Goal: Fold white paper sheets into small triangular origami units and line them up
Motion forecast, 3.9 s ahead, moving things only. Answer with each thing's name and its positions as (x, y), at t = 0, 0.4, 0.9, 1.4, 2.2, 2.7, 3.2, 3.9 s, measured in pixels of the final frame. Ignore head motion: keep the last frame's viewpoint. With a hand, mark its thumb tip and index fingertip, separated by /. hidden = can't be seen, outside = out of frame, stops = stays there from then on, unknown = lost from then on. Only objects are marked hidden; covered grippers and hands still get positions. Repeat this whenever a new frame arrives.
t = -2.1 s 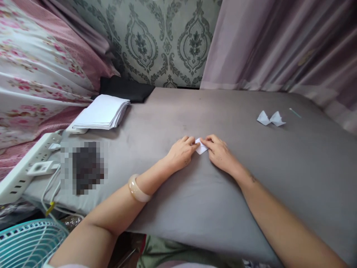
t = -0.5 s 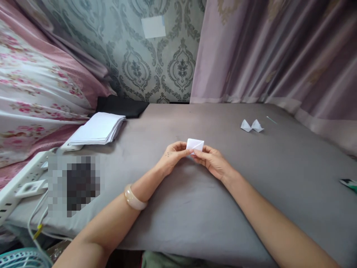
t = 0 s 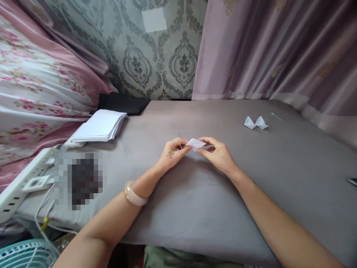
left hand: (193, 147)/(193, 147) (190, 148)/(191, 149) (189, 151)/(190, 153) (187, 149)/(186, 150) (186, 149)/(185, 152) (186, 149)/(196, 148) (185, 149)/(196, 149) (184, 152)/(196, 150)
right hand: (196, 150)/(197, 142) (201, 148)/(196, 149) (198, 152)/(195, 154) (200, 149)/(200, 153) (198, 148)/(201, 154) (197, 149)/(201, 153) (207, 158)/(198, 151) (197, 153)/(190, 148)

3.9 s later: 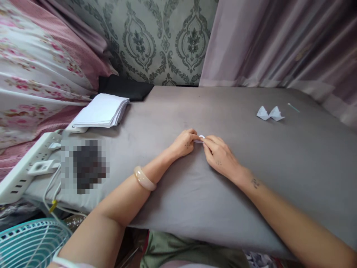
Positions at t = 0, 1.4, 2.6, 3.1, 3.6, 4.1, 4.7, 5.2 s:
small folded white paper: (200, 138) (198, 140) (208, 142) (216, 136) (216, 137) (211, 131) (215, 133) (219, 137)
left hand: (190, 142)/(204, 141) (181, 138)/(189, 136) (211, 144)/(208, 139) (216, 139)/(211, 138) (216, 140)/(212, 140) (211, 135)/(207, 135) (213, 138)/(210, 139) (216, 135)/(218, 138)
right hand: (206, 144)/(198, 139) (200, 152)/(197, 144) (212, 147)/(205, 149) (220, 133)/(213, 132) (224, 132)/(217, 132) (218, 141)/(212, 127) (218, 135)/(214, 137) (223, 133)/(215, 142)

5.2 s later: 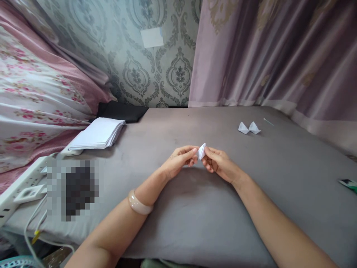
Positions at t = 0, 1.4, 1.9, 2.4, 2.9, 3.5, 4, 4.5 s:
small folded white paper: (202, 151) (199, 148) (200, 161) (200, 154) (201, 156) (197, 155) (194, 160) (195, 160)
left hand: (198, 149)/(202, 152) (199, 152)/(194, 138) (203, 156)/(201, 152) (198, 152)/(196, 151) (202, 160)/(199, 159) (201, 160)/(194, 164) (192, 164)/(196, 162) (193, 164)/(195, 166)
right hand: (204, 147)/(200, 155) (200, 151)/(200, 145) (199, 154)/(197, 157) (204, 146)/(203, 148) (202, 150)/(201, 157) (199, 154)/(200, 159) (198, 157)/(196, 160) (203, 165)/(196, 166)

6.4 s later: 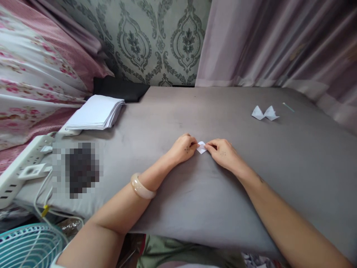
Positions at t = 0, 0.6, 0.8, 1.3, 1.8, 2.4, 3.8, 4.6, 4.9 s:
small folded white paper: (201, 147) (202, 148) (202, 149) (203, 148) (201, 148) (202, 147) (204, 144) (207, 150) (206, 135)
left hand: (198, 145)/(197, 148) (201, 145)/(196, 149) (202, 145)/(196, 150) (200, 145)/(196, 149) (198, 146)/(195, 151) (197, 146)/(199, 143) (208, 144)/(204, 140) (210, 149)/(204, 146) (207, 137)/(202, 138)
right hand: (206, 146)/(204, 150) (203, 148)/(207, 149) (204, 147)/(208, 149) (205, 146)/(209, 152) (204, 147)/(210, 152) (206, 148)/(211, 150) (208, 140)/(205, 139) (205, 142)/(205, 145) (209, 134)/(205, 136)

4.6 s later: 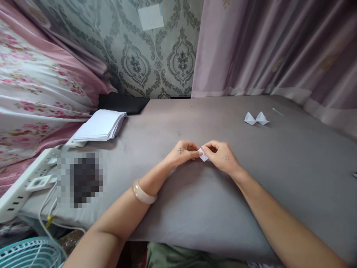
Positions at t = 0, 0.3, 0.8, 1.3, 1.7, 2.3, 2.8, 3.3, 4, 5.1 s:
small folded white paper: (203, 154) (201, 141) (201, 144) (197, 146) (197, 150) stops
left hand: (206, 153)/(201, 151) (202, 142)/(198, 143) (202, 147)/(200, 145) (196, 146)/(194, 149) (194, 153)/(192, 156) (193, 149)/(195, 153) (193, 148)/(193, 151) (193, 149)/(192, 151) (194, 150)/(194, 150) (199, 148)/(190, 156)
right hand: (201, 147)/(201, 150) (203, 139)/(200, 142) (202, 145)/(201, 146) (201, 147)/(198, 148) (200, 154)/(198, 153) (199, 151)/(197, 153) (198, 149)/(200, 153) (197, 153)/(201, 151) (198, 152)/(201, 151) (197, 144)/(200, 160)

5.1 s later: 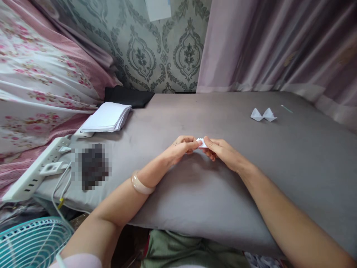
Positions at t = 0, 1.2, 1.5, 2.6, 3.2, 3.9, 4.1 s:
left hand: (204, 141)/(194, 148) (202, 142)/(198, 148) (197, 146)/(198, 144) (195, 143)/(197, 144) (189, 144)/(194, 146) (195, 144)/(198, 141) (194, 144)/(199, 141)
right hand: (203, 137)/(204, 153) (202, 143)/(208, 148) (201, 148)/(199, 143) (206, 145)/(206, 147) (212, 147)/(207, 146) (210, 151)/(196, 145) (209, 151)/(196, 147)

